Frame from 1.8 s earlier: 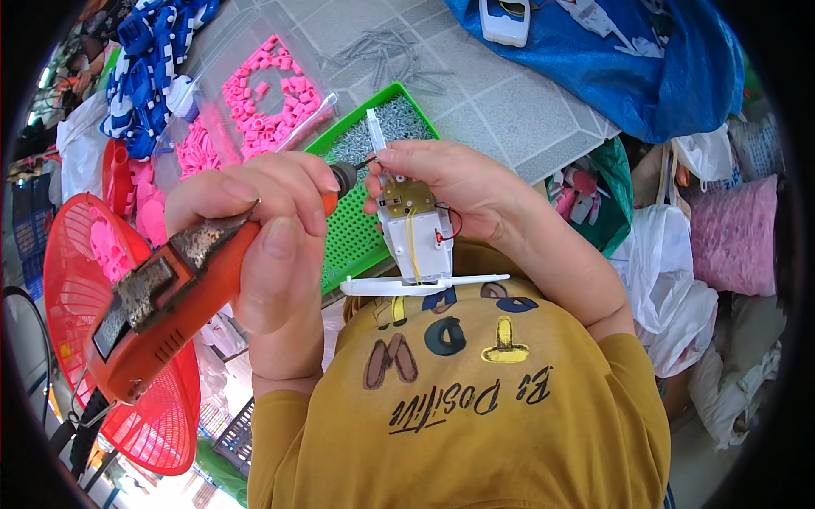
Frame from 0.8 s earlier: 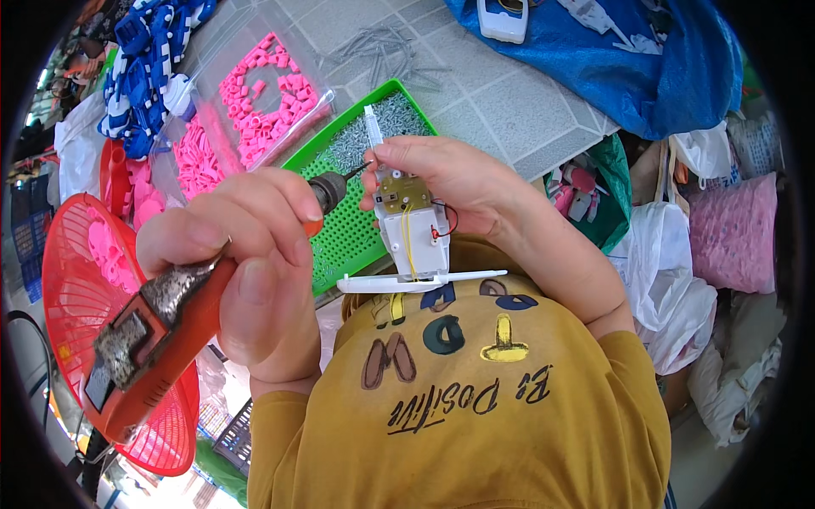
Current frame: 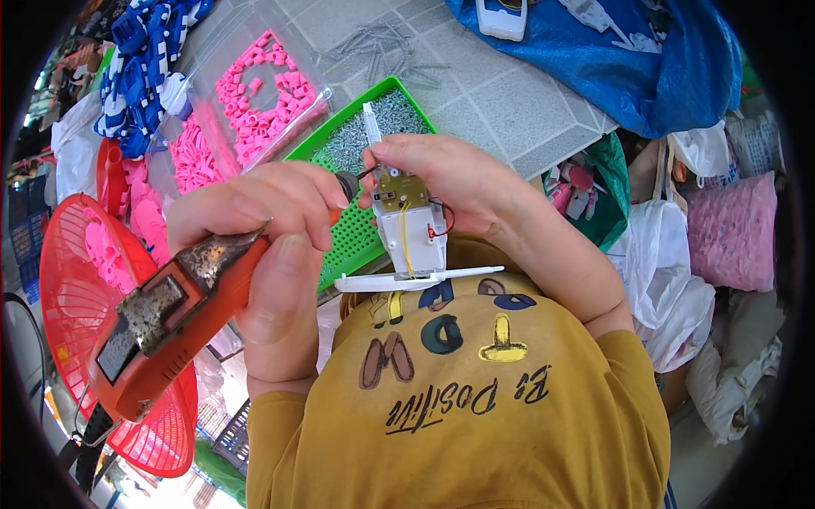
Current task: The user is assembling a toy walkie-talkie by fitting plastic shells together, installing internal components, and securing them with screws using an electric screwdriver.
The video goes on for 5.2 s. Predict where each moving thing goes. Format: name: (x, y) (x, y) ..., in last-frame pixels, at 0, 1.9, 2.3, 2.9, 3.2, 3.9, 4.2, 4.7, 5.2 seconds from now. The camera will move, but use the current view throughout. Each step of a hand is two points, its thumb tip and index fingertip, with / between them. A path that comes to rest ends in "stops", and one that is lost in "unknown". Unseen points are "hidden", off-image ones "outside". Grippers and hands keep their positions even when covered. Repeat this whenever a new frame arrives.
orange electric screwdriver: (197, 293) (201, 390) stops
white walkie-talkie body with circuit board: (407, 218) (442, 215) (486, 157) (498, 107) (484, 110) (464, 165) (444, 162) stops
white walkie-talkie front shell: (395, 281) (421, 292) (462, 247) (470, 191) (452, 219) (433, 224) (421, 214) (421, 214) (428, 223)
small pink knob: hidden hidden hidden hidden hidden hidden (335, 45) (438, 101) (442, 98)
left hand: (295, 248)/(250, 202) (387, 98)/(390, 82) (417, 15)/(416, 11) (481, 120)/(458, 88) (469, 126)/(431, 87) (251, 85)/(250, 77) (318, 42)/(326, 28) (424, 90)/(431, 76) (424, 88)/(433, 74)
right hand: (373, 146)/(362, 165) (423, 139)/(378, 156) (540, 113)/(450, 86) (549, 91)/(492, 36) (505, 114)/(475, 49) (477, 163)/(439, 123) (447, 162)/(426, 115) (437, 164)/(421, 115) (440, 163)/(423, 114)

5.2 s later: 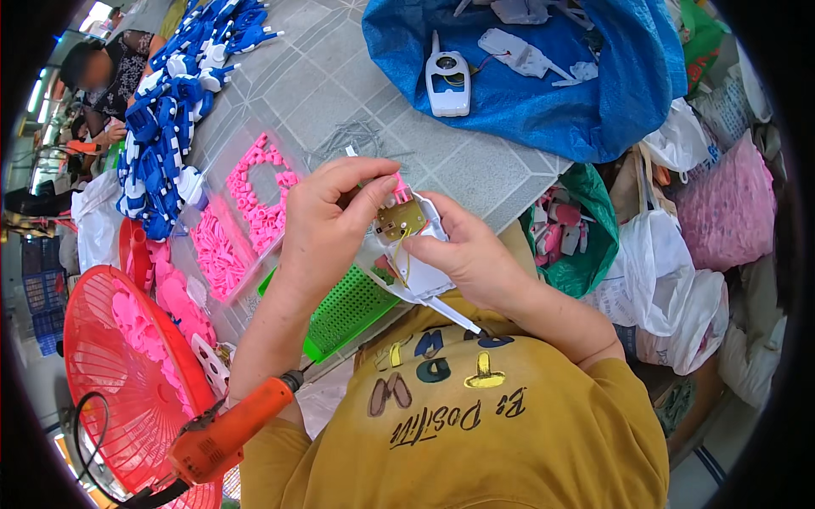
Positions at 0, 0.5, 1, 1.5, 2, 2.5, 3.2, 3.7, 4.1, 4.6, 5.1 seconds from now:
white walkie-talkie body with circuit board: (411, 239) (414, 240) (509, 240) (537, 237) (462, 234) (431, 239) (428, 249) (428, 251) (416, 239) (425, 216) (431, 218)
white walkie-talkie front shell: (405, 288) (403, 290) (475, 287) (507, 280) (443, 283) (416, 284) (415, 302) (412, 299) (393, 282) (411, 274) (410, 274)
small pink knob: (400, 190) (432, 184) (432, 184) (442, 217) (444, 188) (420, 192) (407, 203) (390, 205) (392, 183) (419, 159) (431, 162)
left hand: (384, 184)/(390, 170) (387, 184)/(394, 171) (387, 154)/(391, 139) (432, 222)/(429, 209) (418, 192)/(431, 171) (403, 182)/(410, 167) (399, 189)/(402, 164) (213, 243)/(210, 243) (204, 240)/(196, 228) (361, 247)/(370, 221) (376, 240)/(368, 193)
right hand: (406, 241)/(391, 202) (410, 241)/(393, 207) (525, 241)/(484, 198) (555, 234)/(510, 199) (468, 229)/(434, 197) (427, 243)/(408, 202) (427, 250)/(406, 202) (434, 243)/(397, 226) (420, 232)/(390, 205) (423, 215)/(402, 176) (429, 219)/(412, 170)

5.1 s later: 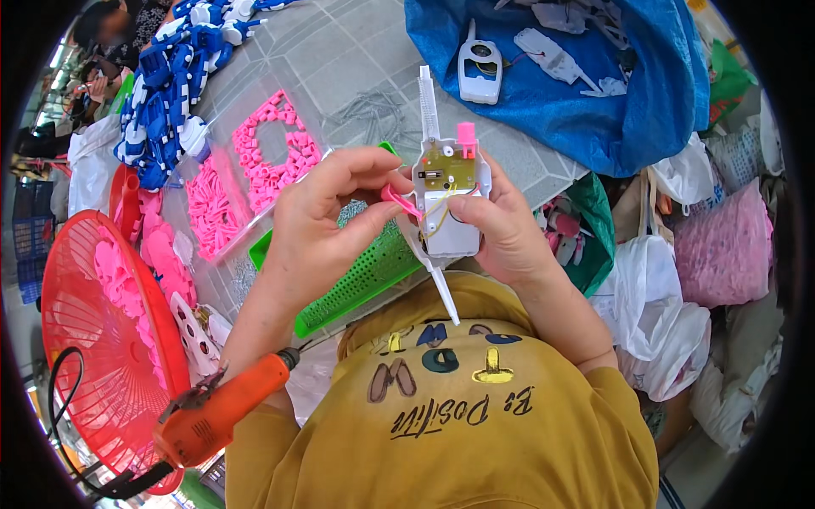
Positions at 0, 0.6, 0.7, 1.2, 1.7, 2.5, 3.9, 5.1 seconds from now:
white walkie-talkie body with circuit board: (451, 197) (449, 204) (449, 205) (451, 206) (459, 206) (465, 212) (481, 161) (495, 153)
white walkie-talkie front shell: (420, 252) (423, 255) (424, 254) (420, 252) (423, 262) (430, 260) (431, 206) (455, 206)
small pink knob: (466, 137) (463, 148) (462, 149) (465, 155) (477, 147) (492, 167) (514, 104) (522, 110)
long pink side button: (401, 201) (410, 207) (409, 203) (415, 190) (424, 182) (434, 186) (453, 122) (469, 123)
left hand: (391, 210)/(392, 159) (392, 211)/(396, 179) (396, 209)/(400, 174) (407, 193)/(407, 168) (423, 183)/(427, 174) (428, 192)/(432, 179) (429, 227)/(441, 165) (472, 250)/(439, 154)
right hand: (451, 196)/(437, 146) (446, 213)/(435, 158) (445, 214)/(434, 160) (445, 212)/(438, 156) (460, 211)/(437, 161) (461, 225)/(455, 157) (492, 153)/(457, 112) (479, 154)/(490, 112)

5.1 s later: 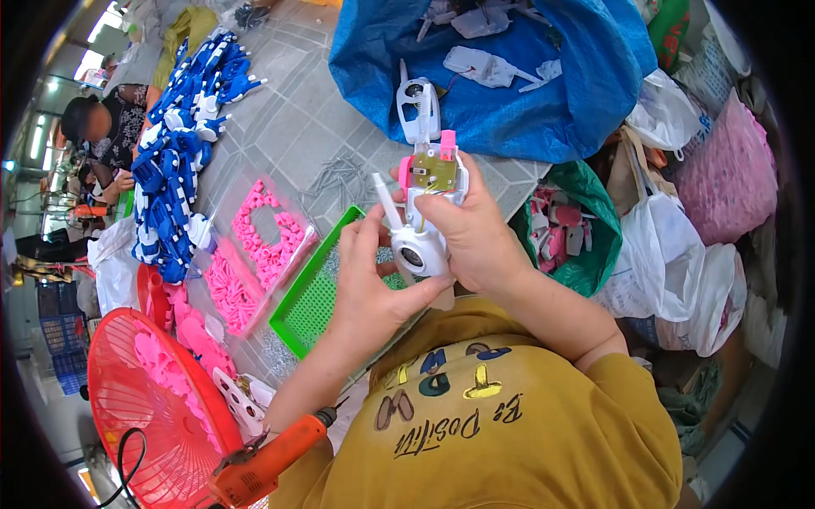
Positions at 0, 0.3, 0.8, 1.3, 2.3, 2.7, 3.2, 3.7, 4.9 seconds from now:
white walkie-talkie body with circuit board: (436, 191) (435, 194) (414, 211) (407, 211) (400, 210) (403, 214) (410, 219) (430, 216) (445, 220)
white walkie-talkie front shell: (415, 248) (389, 230) (394, 239) (388, 241) (383, 237) (385, 234) (396, 222) (428, 221) (454, 226)
small pink knob: (448, 143) (439, 150) (403, 171) (393, 175) (385, 178) (388, 184) (402, 189) (463, 166) (488, 177)
long pink side button: (405, 173) (407, 180) (397, 201) hidden hidden hidden hidden (400, 194) (437, 218)
left hand: (439, 282)/(391, 206) (406, 258)/(369, 199) (391, 248)/(376, 200) (388, 245)/(378, 202) (374, 246)/(373, 209) (376, 249)/(372, 210) (403, 253)/(382, 205) (426, 259)/(385, 207) (441, 273)/(416, 242)
right hand: (419, 198)/(423, 154) (422, 201)/(425, 157) (407, 222)/(410, 179) (398, 220)/(407, 184) (394, 223)/(404, 186) (386, 228)/(404, 186) (403, 231)/(402, 194) (450, 179)/(424, 166) (463, 199)/(443, 184)

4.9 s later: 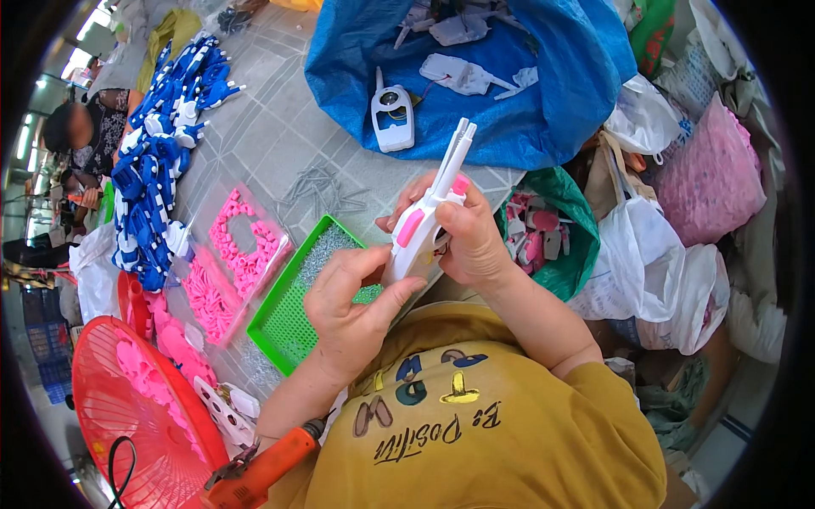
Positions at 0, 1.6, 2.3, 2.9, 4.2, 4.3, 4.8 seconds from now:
white walkie-talkie body with circuit board: (418, 229) (414, 210) (422, 248) (398, 289) (387, 292) (382, 286) (377, 242)
white walkie-talkie front shell: (427, 235) (421, 218) (423, 260) (402, 303) (389, 294) (384, 288) (378, 244)
small pink knob: (460, 186) (467, 164) (452, 208) (408, 263) (388, 235) (383, 225) (397, 186)
long pink side button: (409, 228) (421, 171) (397, 250) hidden (363, 281) (354, 272) (352, 216)
left hand: (414, 281)/(388, 251) (405, 256)/(396, 239) (386, 284)/(376, 246) (355, 258)/(356, 243) (173, 319)/(161, 320) (167, 317)/(161, 318) (193, 258)/(184, 253)
right hand: (434, 208)/(415, 193) (441, 175)/(429, 154) (409, 246)/(407, 221) (376, 302)/(374, 271) (371, 249)/(360, 246) (363, 238)/(354, 238) (374, 184)/(362, 188)

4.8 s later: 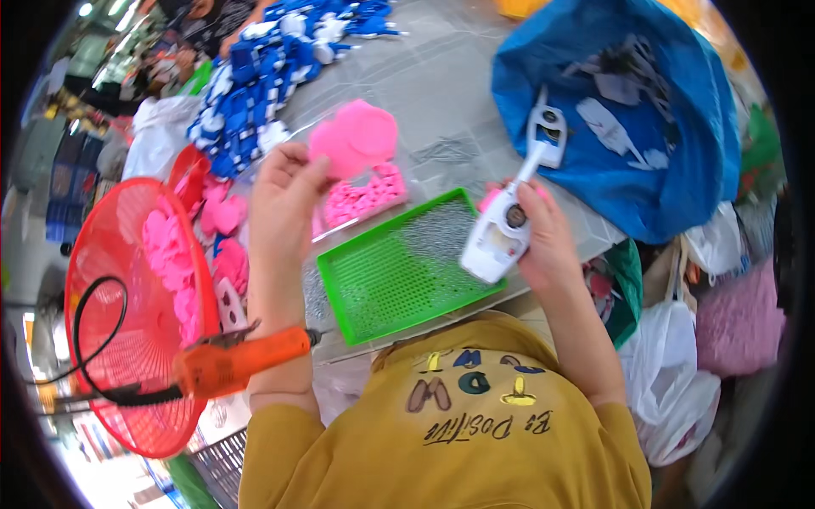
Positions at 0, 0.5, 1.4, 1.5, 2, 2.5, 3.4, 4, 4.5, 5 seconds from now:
white walkie-talkie body with circuit board: (500, 233) (516, 202) (521, 218) (522, 219) (521, 219) (523, 213) (533, 216) (517, 208) (507, 216) (483, 253)
white walkie-talkie front shell: (500, 235) (513, 204) (518, 220) (519, 221) (518, 222) (522, 215) (526, 212) (521, 206) (511, 214) (490, 248)
small pink knob: (540, 193) (549, 188) (552, 213) (554, 214) (553, 214) (561, 182) (560, 175) (491, 171) (468, 201) (447, 228)
long pink side button: (489, 200) (503, 174) (508, 189) (508, 190) (507, 190) hidden hidden hidden hidden hidden
pink faceplate: (353, 139) (490, 215) (493, 228) (494, 229) (494, 231) (515, 213) (515, 209) (530, 205) (519, 216) (503, 244)
left hand: (311, 162)/(302, 153) (458, 235)/(452, 225) (459, 238)/(457, 229) (460, 239)/(458, 231) (465, 243)/(459, 233) (490, 267)/(501, 204) (511, 255)/(509, 207) (494, 235)/(481, 179) (523, 235)/(488, 186) (436, 191)/(444, 172)
right hand: (524, 182)/(506, 180) (579, 179)/(517, 162) (499, 212)/(524, 180) (499, 213)/(525, 180) (499, 212)/(525, 179) (550, 190)/(528, 162) (550, 226)/(537, 174) (502, 230)/(526, 182) (495, 235)/(522, 190) (474, 270)/(479, 227)

